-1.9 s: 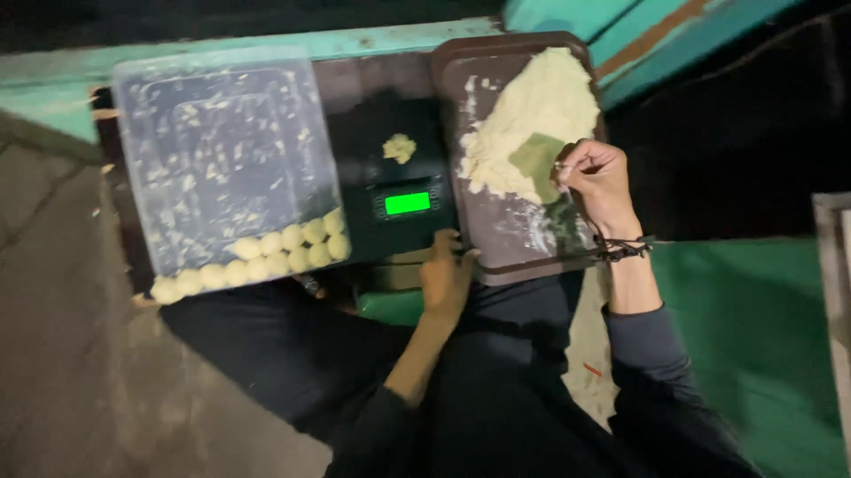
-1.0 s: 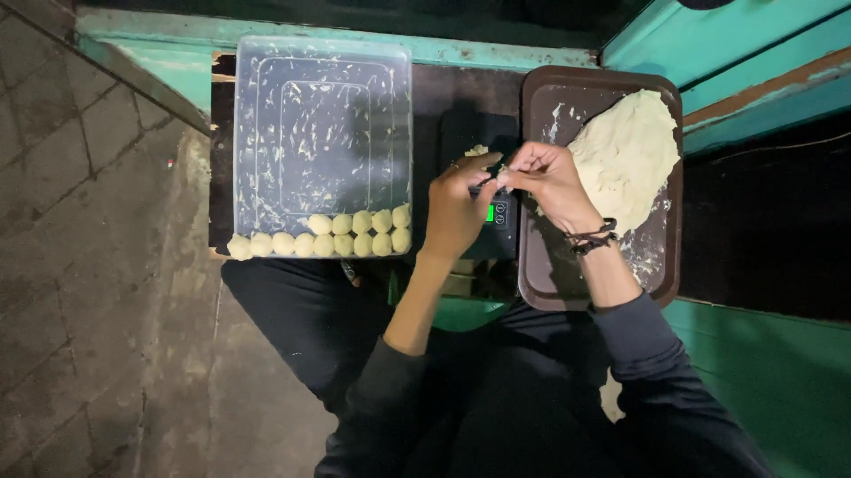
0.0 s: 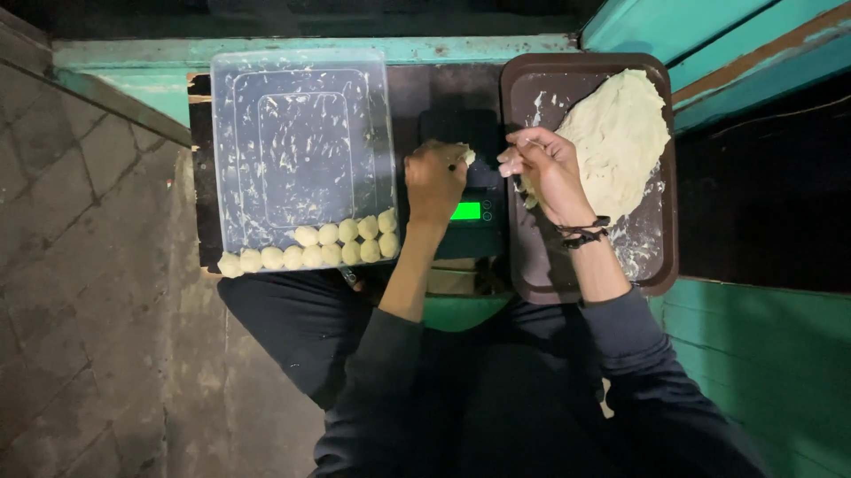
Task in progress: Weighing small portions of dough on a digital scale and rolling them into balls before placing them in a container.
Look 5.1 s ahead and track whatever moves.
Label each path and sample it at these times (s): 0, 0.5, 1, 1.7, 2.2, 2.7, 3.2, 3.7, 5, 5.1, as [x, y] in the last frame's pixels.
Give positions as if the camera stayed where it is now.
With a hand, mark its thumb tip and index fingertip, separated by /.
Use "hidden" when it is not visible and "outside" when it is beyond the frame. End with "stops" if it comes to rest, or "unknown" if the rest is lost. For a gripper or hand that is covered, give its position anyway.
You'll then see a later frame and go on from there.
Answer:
small dough portion: [467, 155] [467, 155] [467, 155] [467, 155] [467, 155] [467, 155] [467, 155] [452, 161] [443, 224] [461, 233]
left hand: [463, 161]/[464, 152] [464, 161]/[461, 141] [424, 201]/[410, 192] [492, 277]/[486, 267] [481, 276]/[478, 267] [480, 274]/[474, 265] [474, 272]/[471, 265] [465, 272]/[460, 266] [360, 202]/[440, 158] [371, 209]/[459, 158]
right hand: [521, 139]/[511, 139] [536, 149]/[530, 151] [611, 142]/[600, 147] [539, 193]/[544, 186] [544, 193]/[539, 187] [578, 166]/[574, 165] [489, 160]/[488, 158] [458, 169]/[454, 160] [550, 216]/[473, 178] [468, 227]/[475, 141]

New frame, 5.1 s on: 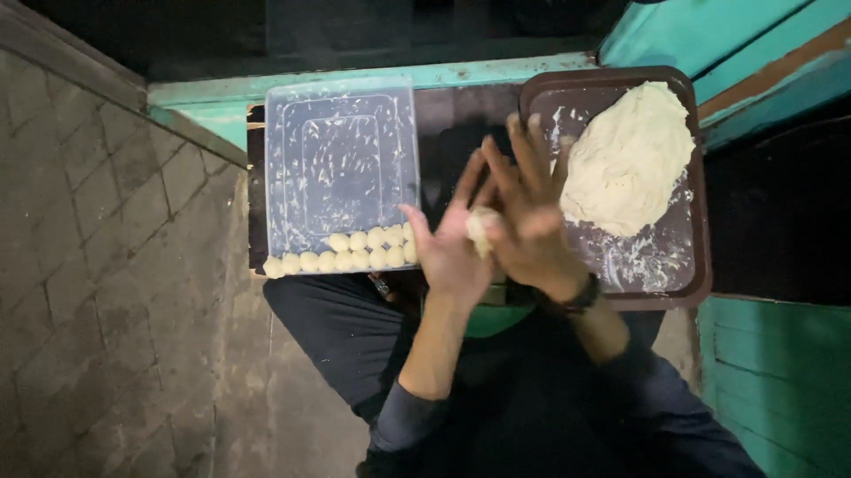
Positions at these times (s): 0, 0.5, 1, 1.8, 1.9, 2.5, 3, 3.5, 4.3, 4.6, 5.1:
small dough portion: [480, 228] [466, 239] [453, 248] [449, 254] [447, 254] [435, 259] [456, 254] [478, 250] [468, 220] [478, 168] [446, 175]
left hand: [397, 206]/[478, 159] [424, 207]/[458, 168] [381, 215]/[433, 169] [376, 215]/[437, 168] [372, 218]/[437, 166] [365, 221]/[422, 166] [392, 214]/[429, 169] [418, 231]/[471, 189] [354, 225]/[390, 186] [340, 251]/[376, 216] [359, 249]/[384, 235]
right hand: [478, 215]/[485, 138] [426, 323]/[426, 213] [485, 237]/[495, 233] [476, 243]/[461, 244] [454, 244]/[460, 246] [458, 298]/[454, 284] [426, 326]/[408, 246] [471, 238]/[466, 151] [457, 229]/[467, 203] [475, 176]/[482, 148] [463, 152]/[445, 145]

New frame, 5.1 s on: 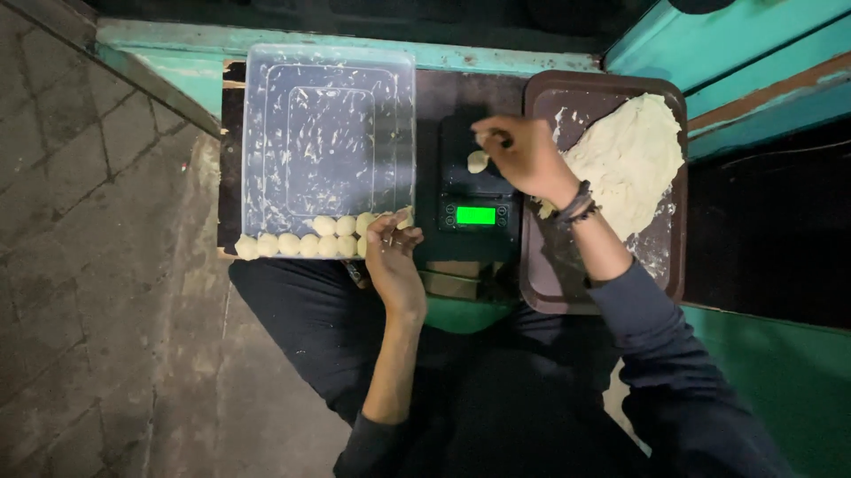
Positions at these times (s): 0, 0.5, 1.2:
left hand: [366, 233]/[393, 219] [398, 235]/[392, 232] [355, 234]/[357, 230]
right hand: [489, 141]/[472, 130] [566, 105]/[574, 110] [489, 170]/[489, 139]

